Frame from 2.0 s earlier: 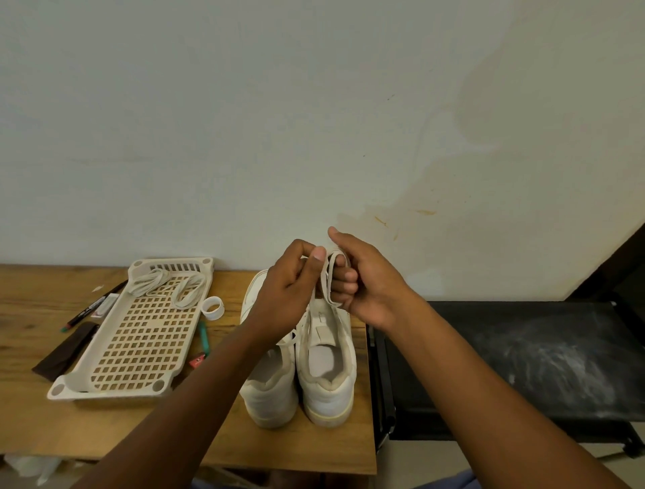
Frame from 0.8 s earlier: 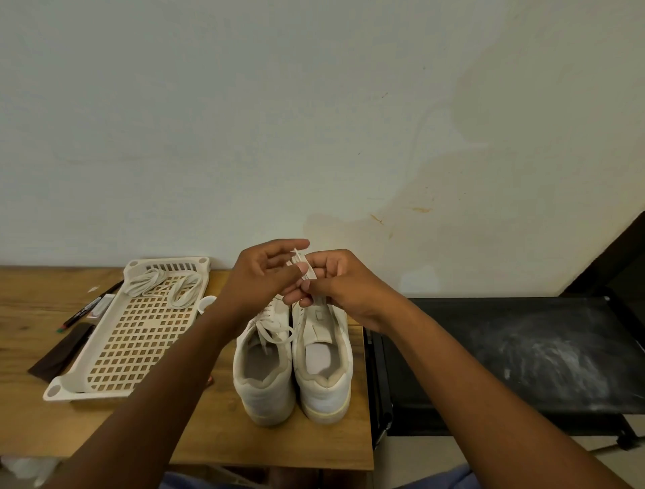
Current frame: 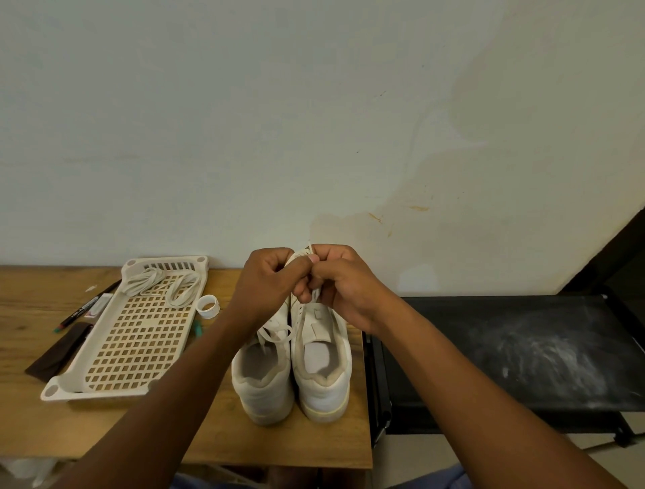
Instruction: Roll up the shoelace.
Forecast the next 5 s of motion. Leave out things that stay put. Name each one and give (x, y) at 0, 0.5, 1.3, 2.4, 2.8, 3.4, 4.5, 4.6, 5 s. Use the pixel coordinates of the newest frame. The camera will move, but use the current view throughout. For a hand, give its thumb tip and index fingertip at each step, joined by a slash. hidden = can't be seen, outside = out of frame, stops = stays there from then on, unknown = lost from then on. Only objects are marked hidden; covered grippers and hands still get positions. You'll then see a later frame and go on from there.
white shoelace: (303, 255) (297, 271) (306, 281) (313, 264) (320, 255) (338, 250) (316, 265) (315, 266) (313, 273)
left hand: (307, 257)/(302, 286) (311, 257)/(290, 280) (304, 253)/(295, 286) (295, 246)/(292, 278) (298, 236)/(315, 263) (349, 281)/(348, 296) (301, 241)/(298, 262) (300, 243)/(295, 264) (297, 239)/(290, 269)
right hand: (314, 285)/(298, 279) (307, 286)/(288, 272) (307, 273)/(300, 278) (316, 254)/(306, 262) (324, 240)/(314, 245) (341, 237)/(326, 247) (310, 242)/(301, 272) (310, 241)/(296, 274) (314, 245)/(300, 258)

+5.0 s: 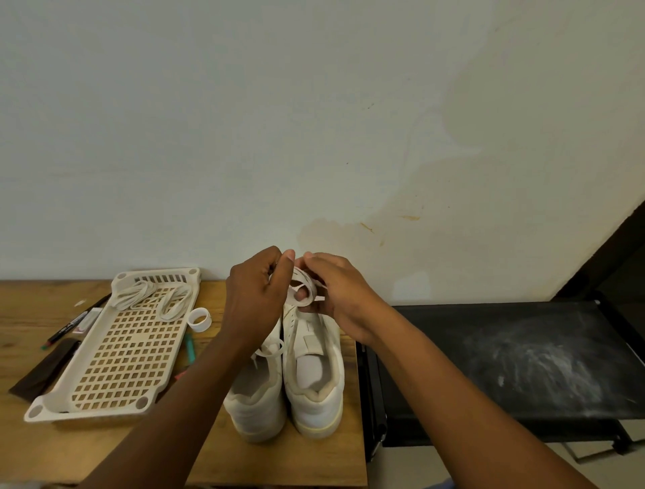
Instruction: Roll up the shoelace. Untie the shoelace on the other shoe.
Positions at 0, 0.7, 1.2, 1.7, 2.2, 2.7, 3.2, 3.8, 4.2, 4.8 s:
white shoelace: (302, 286) (295, 292) (334, 279) (326, 286) (311, 294) (303, 313) (283, 337) stops
white shoelace: (270, 347) (270, 347) hidden hidden hidden (218, 381) (172, 431) (159, 422) (159, 409) (193, 374)
left hand: (287, 252)/(280, 282) (282, 252)/(277, 287) (317, 306)/(313, 282) (303, 331)/(311, 299) (301, 349)/(309, 314) (232, 330)/(229, 333) (226, 346)/(218, 361) (228, 314)/(222, 314) (211, 359)/(227, 337) (230, 350)/(230, 345)
right hand: (305, 257)/(290, 271) (301, 279)/(301, 272) (343, 277)/(343, 273) (336, 282)/(335, 282) (322, 287)/(321, 288) (303, 289)/(298, 288) (227, 380)/(236, 354) (230, 344)/(236, 346) (232, 286)/(232, 294) (258, 324)/(240, 308)

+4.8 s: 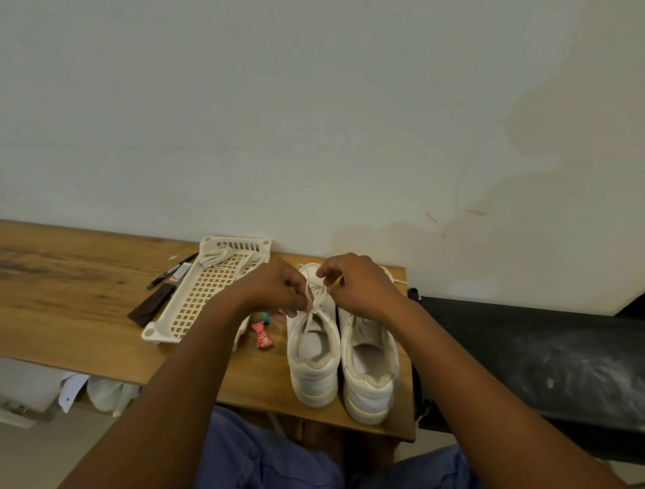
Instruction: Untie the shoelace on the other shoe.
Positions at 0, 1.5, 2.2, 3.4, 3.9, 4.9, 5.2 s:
white shoelace: (315, 299) (311, 321) (313, 293) (317, 303) stops
left hand: (308, 306)/(307, 302) (305, 308)/(300, 312) (270, 243)/(268, 240) (309, 318)/(311, 304) (289, 306)/(300, 299) (305, 305)/(310, 293) (312, 299)/(308, 297)
right hand: (332, 289)/(317, 274) (311, 311)/(313, 307) (323, 287)/(335, 296) (306, 312)/(333, 302) (343, 302)/(351, 300) (322, 305)/(326, 294) (322, 304)/(328, 301)

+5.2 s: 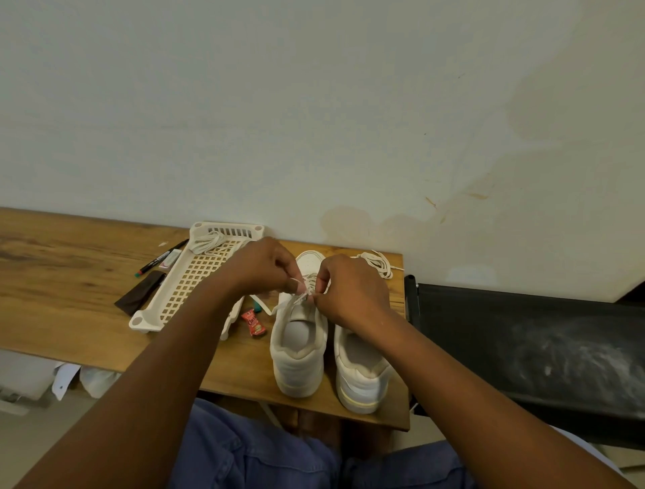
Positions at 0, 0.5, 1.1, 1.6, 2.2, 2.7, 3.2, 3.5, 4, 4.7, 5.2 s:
white shoelace: (306, 288) (309, 287) (309, 291) (304, 287) (312, 286) (310, 287) (304, 287) (311, 287) (301, 289) (302, 294) (292, 291)
left hand: (304, 287)/(299, 284) (306, 298)/(306, 289) (310, 300)/(307, 289) (275, 278)/(270, 277) (302, 298)/(309, 295) (303, 300)/(307, 295) (290, 280)/(287, 279) (301, 303)/(304, 294) (294, 287)/(287, 281) (300, 290)/(283, 286) (297, 306)/(284, 308)
right hand: (315, 292)/(320, 289) (315, 293)/(319, 289) (316, 295)/(325, 296) (322, 301)/(326, 294) (310, 280)/(321, 284) (306, 287)/(319, 284) (317, 290)/(320, 279) (306, 289)/(319, 275) (319, 288)/(319, 281) (298, 296)/(301, 283) (294, 296)/(299, 292)

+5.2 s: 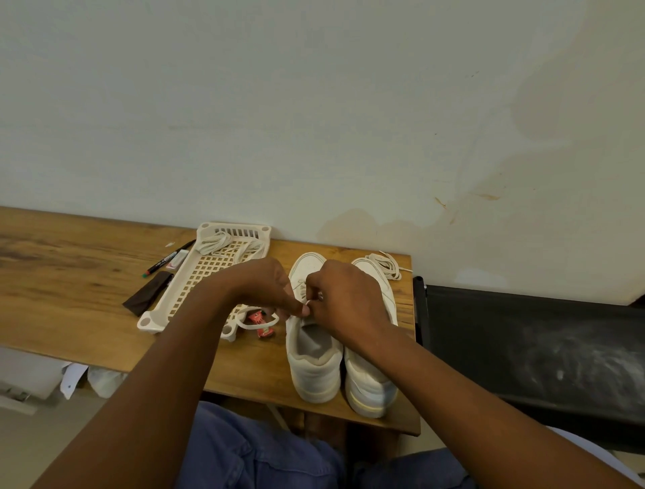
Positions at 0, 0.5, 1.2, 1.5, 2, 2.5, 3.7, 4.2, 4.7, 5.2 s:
white shoelace: (301, 292) (314, 290) (311, 291) (309, 292) (300, 300) (313, 282) (313, 287) (312, 287) (322, 285) (323, 287)
left hand: (306, 308)/(293, 310) (288, 310)/(289, 297) (291, 310)/(294, 289) (287, 312)/(293, 293) (287, 311)/(293, 293) (294, 309)/(297, 291) (295, 285)/(303, 278) (281, 269)/(279, 269) (307, 286)/(301, 283) (314, 297)/(312, 291)
right hand: (303, 298)/(308, 293) (307, 301)/(309, 288) (305, 295)/(306, 284) (317, 272)/(323, 274) (298, 313)/(302, 298) (327, 262)/(334, 265) (327, 298)/(334, 299) (333, 299)/(337, 300) (323, 295)/(333, 298) (322, 290)/(333, 298)

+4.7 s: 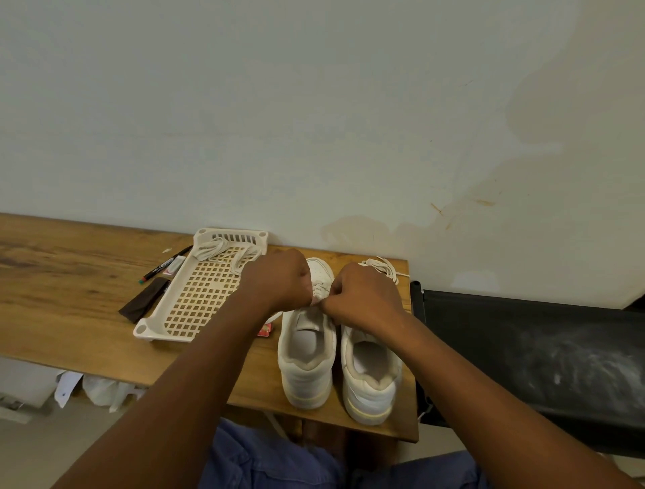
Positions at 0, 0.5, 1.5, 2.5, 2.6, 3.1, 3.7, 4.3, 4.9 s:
white shoelace: (319, 291) (320, 294) (292, 299) (312, 292) (313, 292) (313, 291) (311, 292) (318, 292) (320, 292)
left hand: (304, 293)/(299, 290) (311, 303)/(310, 298) (286, 307)/(289, 289) (289, 306)/(289, 292) (289, 306)/(290, 293) (289, 305)/(291, 298) (288, 307)/(290, 301) (304, 296)/(306, 294) (315, 298)/(311, 294)
right hand: (320, 301)/(330, 304) (319, 297)/(330, 304) (294, 307)/(297, 290) (341, 260)/(341, 260) (324, 275)/(324, 263) (338, 256)/(339, 257) (344, 251)/(340, 258) (314, 304)/(330, 301) (327, 302)/(337, 306)

